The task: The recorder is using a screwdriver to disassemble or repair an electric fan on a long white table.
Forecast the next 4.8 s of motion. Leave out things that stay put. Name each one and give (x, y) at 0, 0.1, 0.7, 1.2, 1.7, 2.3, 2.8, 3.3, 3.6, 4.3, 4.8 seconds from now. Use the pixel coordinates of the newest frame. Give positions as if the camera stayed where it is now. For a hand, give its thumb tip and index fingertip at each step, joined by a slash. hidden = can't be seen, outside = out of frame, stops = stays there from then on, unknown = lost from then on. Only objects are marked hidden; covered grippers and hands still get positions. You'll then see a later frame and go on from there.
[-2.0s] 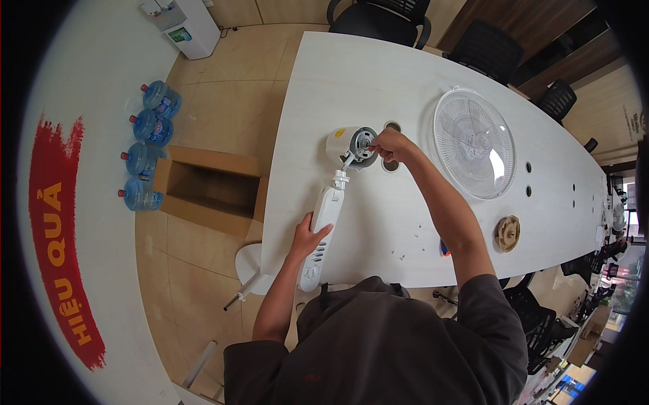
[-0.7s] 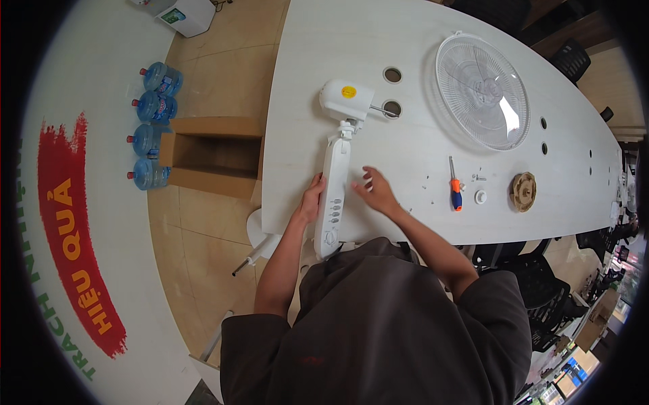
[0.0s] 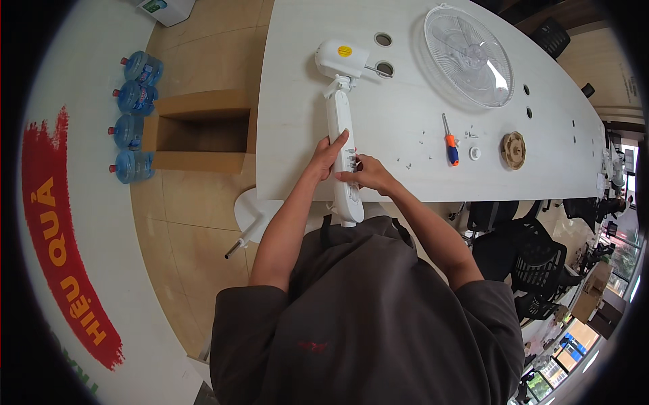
white fan body with motor and control column: (340, 124) (341, 123) (332, 122) (336, 129) (331, 119) (319, 104) (316, 101) (326, 100) (326, 107) (329, 108) (342, 108)
left hand: (347, 131)/(348, 140) (347, 131)/(348, 139) (330, 110)/(342, 131) (338, 115)/(347, 134) (333, 97)/(339, 117) (308, 122)/(325, 126) (319, 124)/(323, 127) (338, 140)/(331, 128) (336, 153)/(330, 138) (308, 96)/(323, 102) (348, 92)/(347, 100)
right hand: (338, 177)/(346, 166) (339, 177)/(348, 167) (362, 213)/(359, 189) (364, 216)/(362, 199) (364, 194)/(362, 181) (333, 181)/(330, 163) (340, 170)/(336, 152) (334, 107)/(347, 99) (323, 110)/(329, 114) (322, 119)/(332, 114) (338, 122)/(341, 118)

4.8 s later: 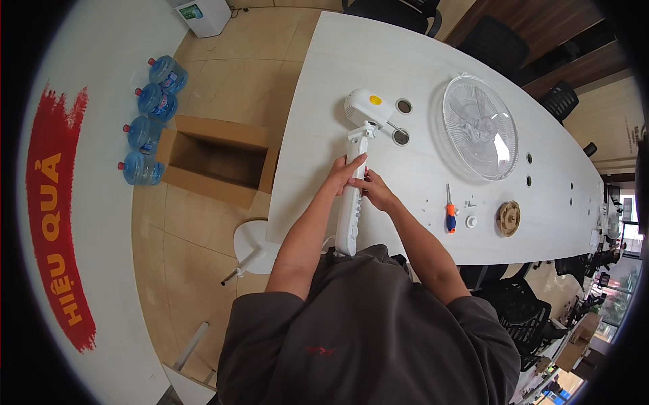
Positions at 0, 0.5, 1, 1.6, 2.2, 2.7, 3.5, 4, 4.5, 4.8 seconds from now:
left hand: (365, 154)/(362, 160) (365, 156)/(362, 161) (363, 153)/(352, 153) (366, 158)/(356, 159) (358, 158)/(355, 164) (355, 157)/(349, 165) (362, 149)/(364, 161) stops
right hand: (351, 180)/(353, 175) (358, 182)/(362, 177) (368, 140)/(366, 138) (365, 139)/(365, 138) (366, 143)/(364, 148) stops

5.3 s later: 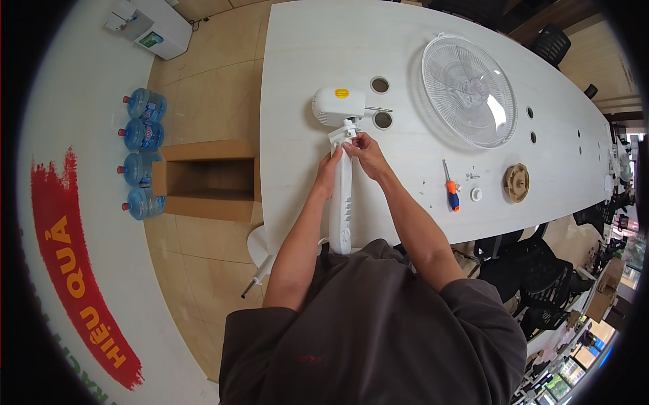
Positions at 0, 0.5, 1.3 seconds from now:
left hand: (338, 147)/(346, 152) (344, 141)/(352, 149) (334, 157)/(355, 167)

